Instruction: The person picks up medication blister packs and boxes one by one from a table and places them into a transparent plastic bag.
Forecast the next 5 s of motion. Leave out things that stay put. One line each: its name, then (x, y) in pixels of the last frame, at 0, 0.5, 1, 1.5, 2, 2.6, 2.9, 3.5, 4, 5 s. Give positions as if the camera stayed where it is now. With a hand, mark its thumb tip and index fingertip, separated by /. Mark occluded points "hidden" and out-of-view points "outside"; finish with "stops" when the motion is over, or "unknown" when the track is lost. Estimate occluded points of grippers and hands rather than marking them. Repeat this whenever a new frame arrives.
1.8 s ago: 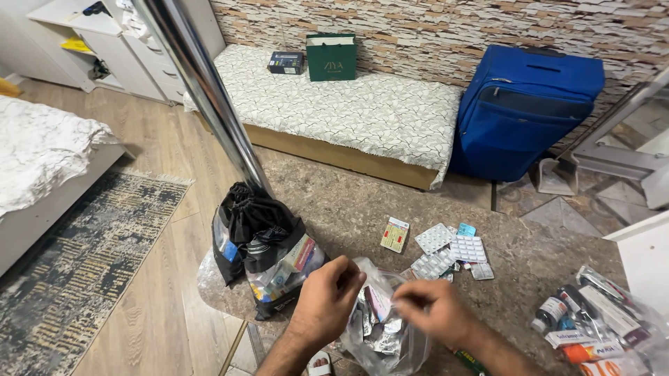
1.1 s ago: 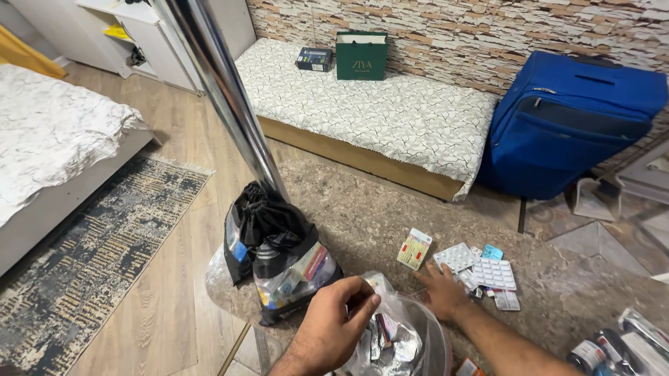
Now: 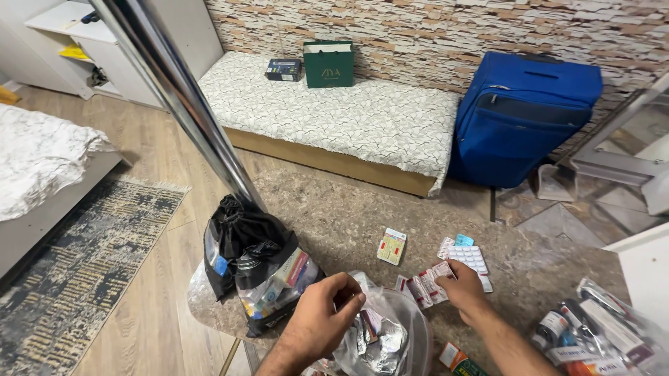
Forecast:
transparent plastic bag: (385, 332) (390, 359) outside stops
long silver blister strip with red marks: (431, 284) (433, 274) (367, 361) outside outside outside outside outside outside outside
left hand: (363, 298)/(354, 298) (373, 299)/(358, 271) (354, 311)/(356, 297) (350, 328)/(353, 308) outside/(359, 359) (341, 321)/(347, 313) (349, 326)/(356, 303) (352, 332)/(360, 311) (348, 336)/(358, 315) (355, 341)/(365, 318)
right hand: (437, 279)/(434, 267) (454, 262)/(450, 254) (378, 341)/(375, 328) (377, 351)/(366, 330) (393, 337)/(382, 319) (382, 362)/(371, 327) (375, 344)/(364, 323) (374, 342)/(363, 336) (378, 342)/(367, 342) (386, 331)/(373, 335)

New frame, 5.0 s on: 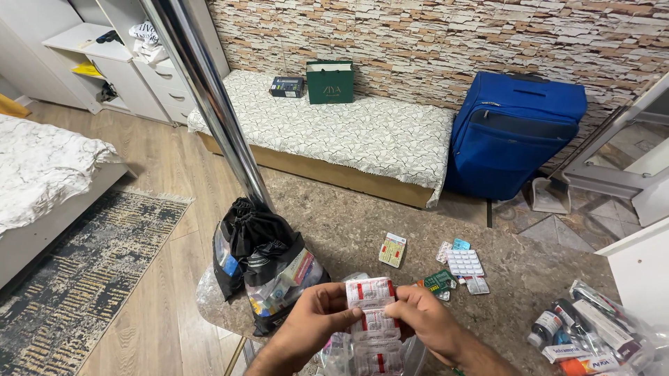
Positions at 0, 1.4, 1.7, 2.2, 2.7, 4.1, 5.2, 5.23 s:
transparent plastic bag: (350, 357) (385, 327) (386, 311) (389, 299) (389, 306) (378, 346) stops
white blister pack with red stripe: hidden (406, 296) (410, 288) (416, 275) (423, 263) (386, 287) (373, 289) (373, 289)
brownish foil blister pack: hidden hidden hidden hidden (413, 247) (363, 299) (377, 311) (377, 311)
left hand: (363, 311)/(371, 294) (358, 289)/(349, 285) (358, 282)/(349, 278) (360, 274)/(353, 267) (361, 277)/(354, 271) (349, 305)/(348, 285) (363, 323)/(357, 315) (363, 323)/(357, 315)
right hand: (389, 308)/(378, 313) (417, 278)/(415, 268) (400, 308)/(399, 279) (399, 304)/(402, 288) (426, 264)/(423, 259) (404, 296)/(392, 297) (390, 295)/(387, 304) (390, 295)/(387, 304)

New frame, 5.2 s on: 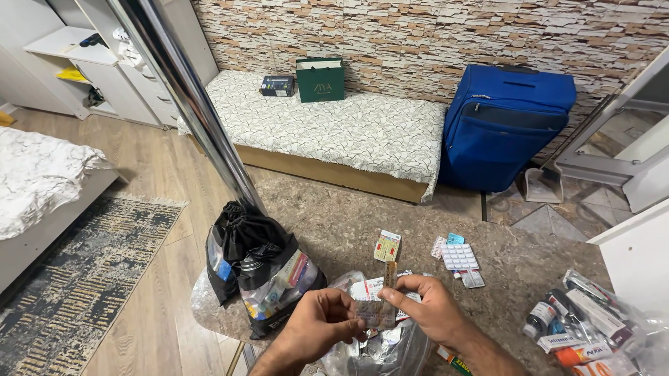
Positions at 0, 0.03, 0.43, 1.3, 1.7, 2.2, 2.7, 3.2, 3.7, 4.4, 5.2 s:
transparent plastic bag: (376, 347) (376, 347) (376, 347) (386, 343) (373, 342) (379, 347) (360, 363) stops
white blister pack with red stripe: (370, 289) (370, 289) (371, 289) (393, 270) (372, 299) (408, 299) (399, 290) (398, 273) (386, 289) (380, 303) (375, 330)
brownish foil blister pack: (374, 311) (374, 311) (375, 312) (402, 294) (374, 318) hidden hidden hidden hidden hidden hidden
left hand: (361, 324)/(354, 316) (361, 324)/(354, 316) (370, 325)/(363, 318) (373, 322)/(354, 294) (359, 274)/(351, 276) (359, 277)/(356, 273) (369, 269)/(369, 269) (377, 278)/(381, 273) (376, 291)/(382, 277) (369, 309)/(371, 300) (355, 325)/(358, 311)
right hand: (387, 294)/(385, 303) (387, 294)/(385, 303) (386, 294)/(386, 305) (409, 282)/(408, 288) (384, 336)/(384, 330) (414, 303)/(410, 276) (406, 297)/(411, 280) (408, 280)/(407, 267) (399, 292)/(391, 279) (394, 307)/(387, 297) (397, 336)/(382, 315)

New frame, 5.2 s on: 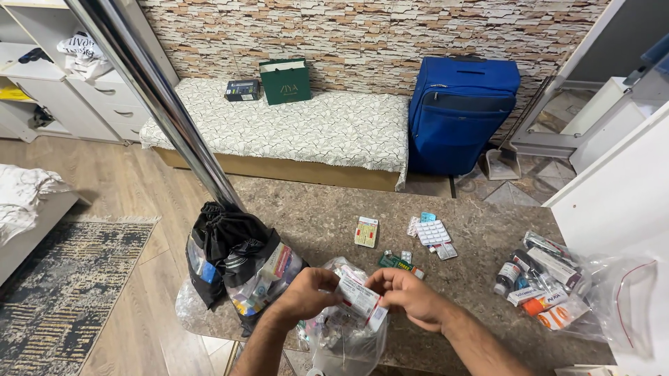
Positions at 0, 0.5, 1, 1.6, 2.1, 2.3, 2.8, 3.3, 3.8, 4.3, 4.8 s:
transparent plastic bag: (347, 336) (347, 336) (347, 336) (349, 319) (346, 311) (339, 312) (331, 294) (332, 285) (331, 288) (346, 298) (362, 307)
white blister pack with red stripe: (361, 299) (357, 297) (355, 296) (378, 330) (348, 321) (344, 328) (348, 319) stops
green and orange medicine box: (399, 265) (399, 265) (399, 265) (399, 265) (399, 265) (399, 265) (386, 263) (385, 264) (391, 274) (426, 286) (462, 324)
left hand: (342, 301)/(344, 289) (340, 285)/(342, 279) (341, 281)/(344, 276) (334, 280)/(330, 281) (338, 274)/(337, 270) (324, 277)/(324, 270) (318, 278)/(322, 271) (314, 277)/(318, 269) (315, 277)/(319, 269) (326, 282)/(328, 273) (343, 284)/(341, 277)
right hand: (381, 305)/(366, 289) (375, 314)/(365, 292) (373, 318)/(365, 290) (394, 316)/(379, 306) (358, 324)/(348, 303) (359, 314)/(354, 306) (381, 281)/(386, 258) (382, 280)/(388, 258) (385, 286)/(397, 270) (423, 279)/(433, 262) (464, 324)/(461, 306)

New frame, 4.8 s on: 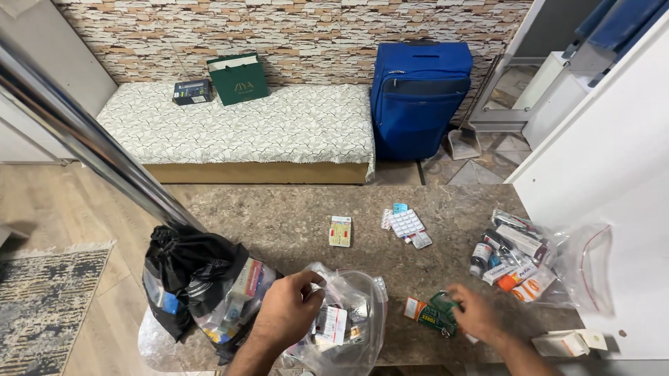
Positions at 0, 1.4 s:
green and orange medicine box: (447, 309) (483, 312)
right hand: (449, 308)/(445, 290) (435, 290)/(434, 269)

